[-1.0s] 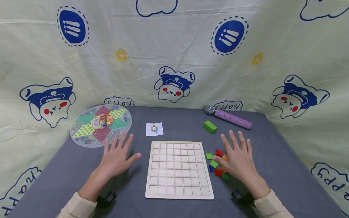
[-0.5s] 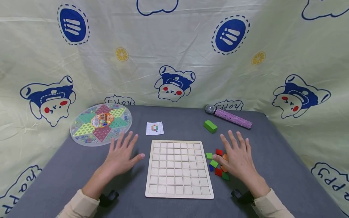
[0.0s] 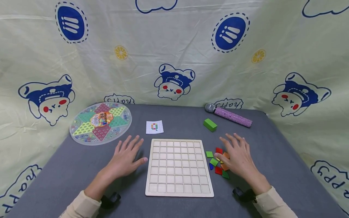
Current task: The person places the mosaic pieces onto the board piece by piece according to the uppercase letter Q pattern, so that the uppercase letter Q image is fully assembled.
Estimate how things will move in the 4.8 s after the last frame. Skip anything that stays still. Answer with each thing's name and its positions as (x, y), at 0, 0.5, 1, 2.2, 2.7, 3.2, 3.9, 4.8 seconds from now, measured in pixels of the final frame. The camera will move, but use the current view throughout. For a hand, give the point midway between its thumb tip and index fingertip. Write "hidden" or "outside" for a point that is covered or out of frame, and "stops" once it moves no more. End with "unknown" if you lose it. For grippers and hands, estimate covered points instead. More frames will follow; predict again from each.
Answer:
yellow quarter-circle mosaic piece: hidden (218, 157) (218, 157) (218, 157) (218, 157) (218, 157) (219, 158) (208, 152)
left hand: (152, 148) (155, 152) (157, 158) (159, 163) stops
right hand: (223, 146) (222, 150) (222, 154) (222, 156) (223, 156) (225, 157) (226, 158) (215, 151)

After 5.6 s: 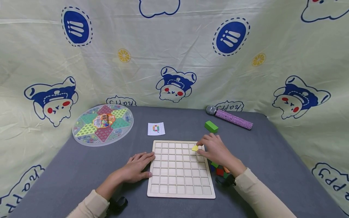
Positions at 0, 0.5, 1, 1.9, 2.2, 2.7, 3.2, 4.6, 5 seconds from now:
yellow quarter-circle mosaic piece: (195, 148) (186, 148) (179, 149) (172, 150) stops
right hand: (202, 148) (194, 148) (187, 149) (181, 149) (180, 150) (180, 151) (180, 151) (200, 146) (211, 148)

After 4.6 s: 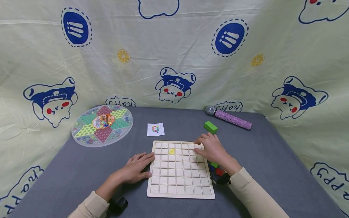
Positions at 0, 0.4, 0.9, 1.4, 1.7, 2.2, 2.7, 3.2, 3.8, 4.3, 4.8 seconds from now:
red square mosaic piece: (220, 172) (220, 172) (220, 172) (220, 172) (220, 172) (219, 172) (219, 172) (219, 172) (216, 167) (206, 159) (195, 154)
right hand: (200, 147) (210, 148) (220, 154) (225, 165) (225, 167) (225, 171) (226, 173) (226, 172) (222, 167) (212, 160) (202, 154)

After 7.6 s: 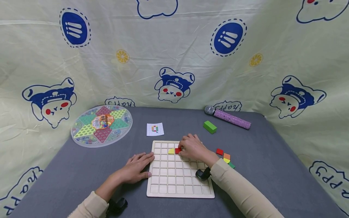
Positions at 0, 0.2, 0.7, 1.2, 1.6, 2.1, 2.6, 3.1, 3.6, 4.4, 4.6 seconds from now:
right hand: (186, 151) (185, 151) (187, 150) (194, 149) (204, 151) (216, 156) (226, 162) (231, 165) (233, 164) (233, 162) (230, 161)

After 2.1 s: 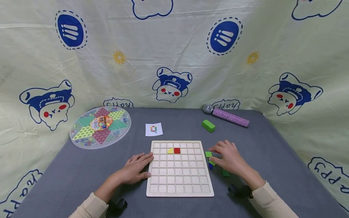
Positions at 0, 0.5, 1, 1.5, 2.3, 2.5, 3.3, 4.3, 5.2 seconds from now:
yellow quarter-circle mosaic piece: (225, 159) (225, 159) (225, 159) (225, 159) (224, 159) (222, 159) (219, 159) (212, 154) (193, 147)
right hand: (215, 154) (225, 160) (229, 163) (231, 162) (232, 160) (229, 159) (224, 159) (217, 154) (198, 148)

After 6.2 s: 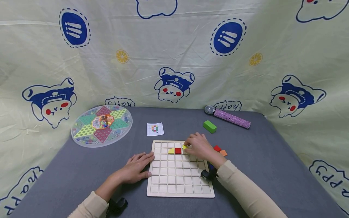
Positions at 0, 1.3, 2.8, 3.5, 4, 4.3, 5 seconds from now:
right hand: (190, 148) (189, 151) (211, 149) (220, 161) stops

